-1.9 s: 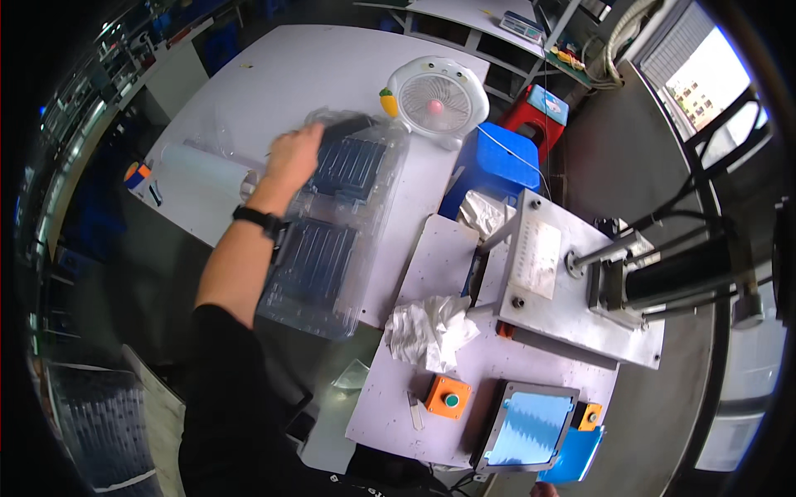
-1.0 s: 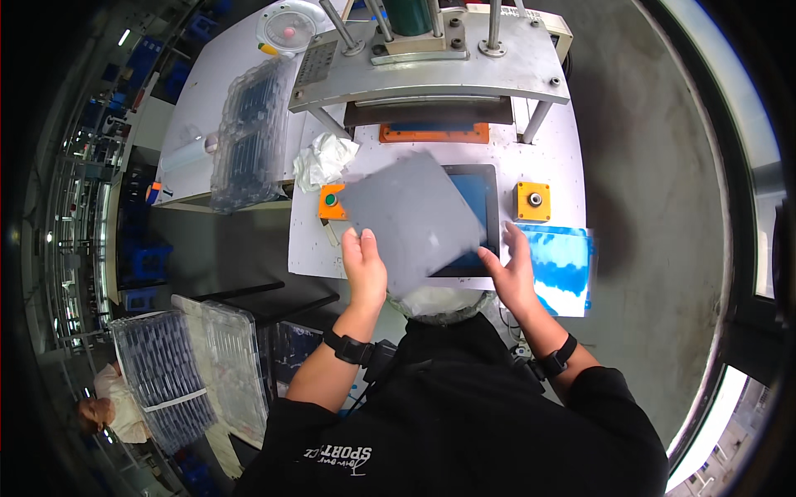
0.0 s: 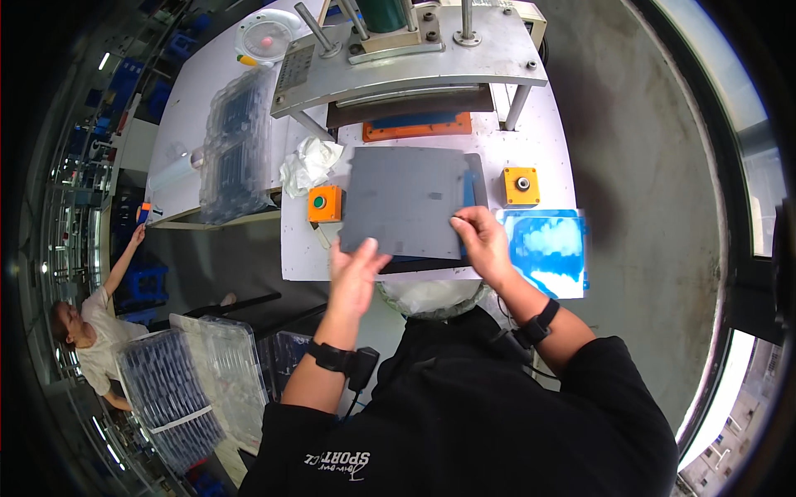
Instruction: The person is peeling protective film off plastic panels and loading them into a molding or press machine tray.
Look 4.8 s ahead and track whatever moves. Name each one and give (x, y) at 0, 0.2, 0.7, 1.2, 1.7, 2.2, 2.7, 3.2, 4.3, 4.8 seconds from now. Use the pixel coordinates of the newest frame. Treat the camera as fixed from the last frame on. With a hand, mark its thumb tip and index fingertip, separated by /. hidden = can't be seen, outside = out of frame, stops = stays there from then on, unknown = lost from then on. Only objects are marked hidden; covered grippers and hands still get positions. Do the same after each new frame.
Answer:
thin gray square plate: (403, 201) (436, 216) (425, 213) (428, 214) (425, 213) (413, 204) (465, 273) (613, 263) (304, 352) (285, 321)
blue backing film with tabs: (469, 189) (469, 189) hidden hidden hidden hidden (465, 273) hidden (298, 346) (281, 320)
left hand: (368, 242)/(362, 226) (389, 246)/(383, 233) (382, 234)/(379, 234) (388, 234)/(385, 234) (392, 234)/(383, 235) (371, 208)/(363, 200) (420, 248)/(434, 246) (406, 123)/(411, 124) (273, 367)/(270, 355) (257, 340)/(254, 328)
right hand: (455, 224)/(459, 220) (486, 239)/(488, 238) (474, 224)/(476, 220) (473, 229)/(476, 222) (401, 223)/(401, 191) (448, 242)/(444, 217) (524, 284)/(499, 256) (644, 288)/(642, 273) (417, 136)/(403, 123) (468, 183)/(476, 150)

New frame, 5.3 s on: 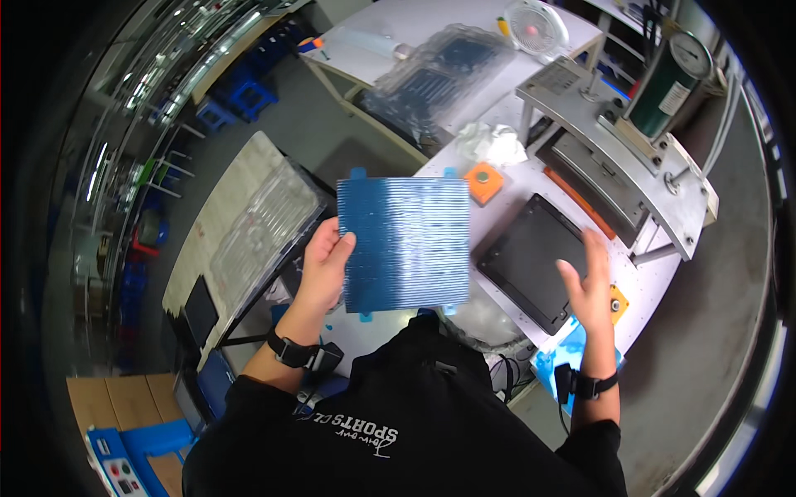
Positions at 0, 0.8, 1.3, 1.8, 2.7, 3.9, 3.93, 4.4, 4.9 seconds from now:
thin gray square plate: (403, 244) (256, 331) (242, 329) (262, 320) (284, 331) (232, 407) (234, 416) (253, 488) outside
blue backing film with tabs: (403, 244) (272, 328) (257, 325) (276, 316) (296, 327) (242, 382) (238, 394) (250, 454) (289, 343)
left hand: (348, 235)/(354, 219) (240, 302)/(239, 299) (225, 312)/(224, 315) (246, 305)/(237, 304) (274, 352)/(272, 322) (198, 381)/(213, 355) (199, 385)/(216, 359) (226, 464)/(230, 450) outside
right hand: (560, 265)/(583, 233) (263, 280)/(280, 275) (236, 298)/(222, 290) (249, 290)/(241, 283) (296, 299)/(285, 296) (227, 383)/(222, 388) (229, 394)/(226, 400) (236, 447)/(241, 452) (290, 332)/(292, 330)

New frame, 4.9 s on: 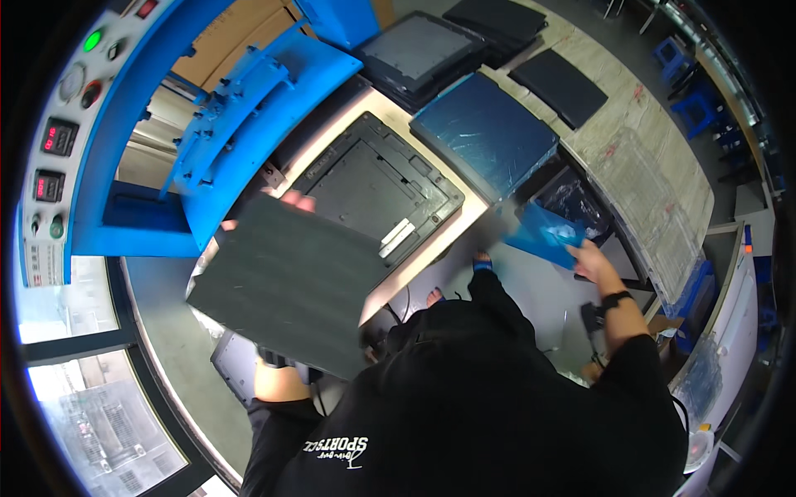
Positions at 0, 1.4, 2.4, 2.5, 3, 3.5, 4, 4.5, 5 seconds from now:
thin gray square plate: (292, 283) (311, 201) (348, 211) (357, 195) stops
large black ribbed panel: (484, 134) (484, 134) (484, 134) (484, 134) (483, 137) (491, 112) (463, 115) (448, 93) (441, 68)
large wrinkled blue protective film: (484, 134) (484, 134) (484, 134) (484, 134) (483, 137) (491, 112) (463, 115) (448, 93) (441, 68)
left hand: (239, 231)/(287, 195) (272, 221)/(248, 203) (347, 219)/(335, 212) (308, 224)/(303, 233) (392, 200)/(384, 206) (447, 136)/(463, 162) (436, 135)/(443, 127) (414, 121)/(419, 106) (361, 109)/(363, 82)
right hand: (564, 245)/(563, 244) (402, 193)/(395, 172) (400, 185)/(389, 168) (437, 180)/(432, 142) (486, 224)/(478, 179) (497, 173)/(495, 146) (526, 137)/(531, 108) (550, 114)/(527, 120) (483, 155)/(488, 135)

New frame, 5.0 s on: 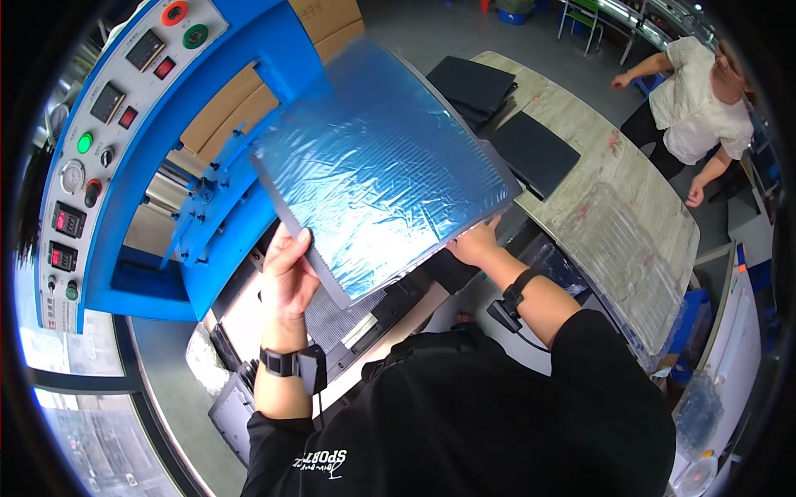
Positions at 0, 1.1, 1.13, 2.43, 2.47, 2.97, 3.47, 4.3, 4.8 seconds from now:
large black ribbed panel: (383, 176) (289, 204) (277, 210) (252, 236) (253, 235) (263, 210) (258, 233) (257, 289) (251, 326)
large wrinkled blue protective film: (383, 176) (289, 204) (277, 210) (254, 235) (255, 234) (266, 208) (261, 232) (259, 287) (252, 324)
crumpled blue film scrap: hidden (298, 164) (285, 136) (242, 218) (239, 216) (281, 176) (251, 181) (251, 207) (226, 281)
left hand: (308, 233)/(312, 201) (295, 250)/(296, 231) (301, 249)/(302, 230) (286, 269)/(270, 252) (287, 269)/(270, 252) (279, 272)/(265, 254) (291, 283)/(280, 267) (315, 337)/(294, 321) (277, 369)/(270, 367)
right hand: (445, 238)/(450, 216) (303, 190)/(289, 129) (282, 188)/(272, 139) (209, 182)/(224, 168) (208, 179)/(224, 168) (271, 136)/(273, 128) (227, 165)/(196, 149) (223, 202)/(211, 189) (206, 265)/(196, 259)

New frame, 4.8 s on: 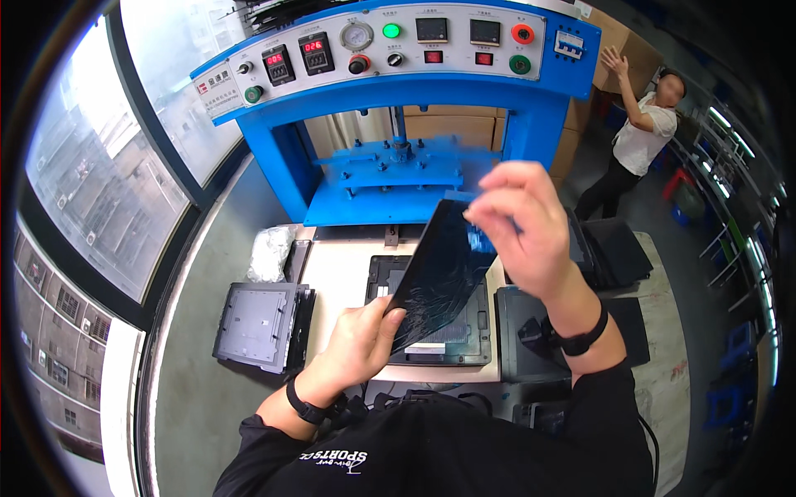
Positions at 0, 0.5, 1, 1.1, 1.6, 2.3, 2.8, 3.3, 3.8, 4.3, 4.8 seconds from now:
large black ribbed panel: (442, 273) (414, 273) (425, 274) (423, 270) (435, 275) (435, 281) (433, 283) (435, 271) (431, 264) (434, 268) (404, 225)
large wrinkled blue protective film: (444, 273) (417, 273) (427, 274) (426, 270) (437, 275) (437, 281) (436, 284) (438, 272) (434, 265) (438, 268) (409, 225)
crumpled blue film scrap: (480, 239) (444, 232) (459, 230) (460, 231) (479, 238) (484, 241) (486, 250) (593, 192) (603, 187) (576, 244) (489, 311)
left hand: (398, 314)/(394, 308) (373, 314)/(372, 307) (378, 310)/(379, 301) (379, 308)/(380, 298) (391, 324)/(391, 306) (385, 309)/(381, 307) (380, 318)/(380, 306) (383, 311)/(387, 296) (379, 302)/(385, 286) (373, 284)/(375, 288) (336, 213)/(362, 208)
right hand: (470, 217)/(483, 210) (427, 215)/(422, 197) (446, 211)/(450, 202) (447, 214)/(453, 200) (468, 221)/(467, 216) (472, 219)/(471, 203) (471, 226)/(474, 210) (488, 226)/(496, 215) (500, 227)/(501, 221) (481, 274)/(495, 272) (407, 326)/(408, 313)

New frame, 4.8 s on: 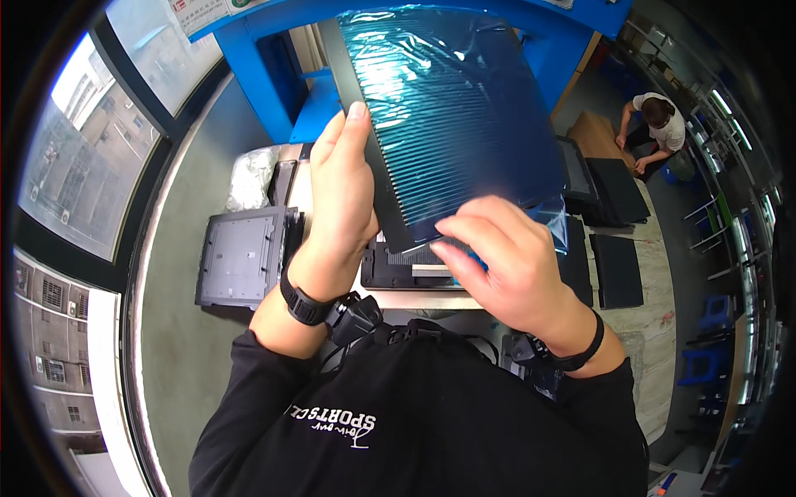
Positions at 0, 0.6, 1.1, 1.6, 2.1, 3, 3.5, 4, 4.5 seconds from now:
large black ribbed panel: (442, 124) (424, 112) (425, 110) (422, 93) (426, 162) (300, 151) (188, 169) (256, 163) (317, 144)
large wrinkled blue protective film: (448, 124) (433, 112) (433, 110) (429, 92) (578, 113) (487, 362) hidden hidden hidden
crumpled blue film scrap: (550, 227) (536, 227) (552, 229) (548, 222) (634, 147) (469, 376) hidden hidden hidden
left hand: (356, 107)/(388, 102) (347, 103)/(376, 106) (348, 98)/(376, 104) (355, 85)/(374, 121) (362, 172)/(376, 161) (199, 149)/(209, 133) (168, 188)/(168, 161) (164, 203)/(161, 177) (239, 177)/(234, 159)
right hand: (447, 244)/(455, 227) (431, 241)/(439, 225) (441, 246)/(438, 229) (441, 233)/(435, 215) (679, 108)/(663, 105) (495, 353)/(484, 354) (447, 247)/(439, 250) (433, 277)/(430, 279) (429, 309)/(429, 308)

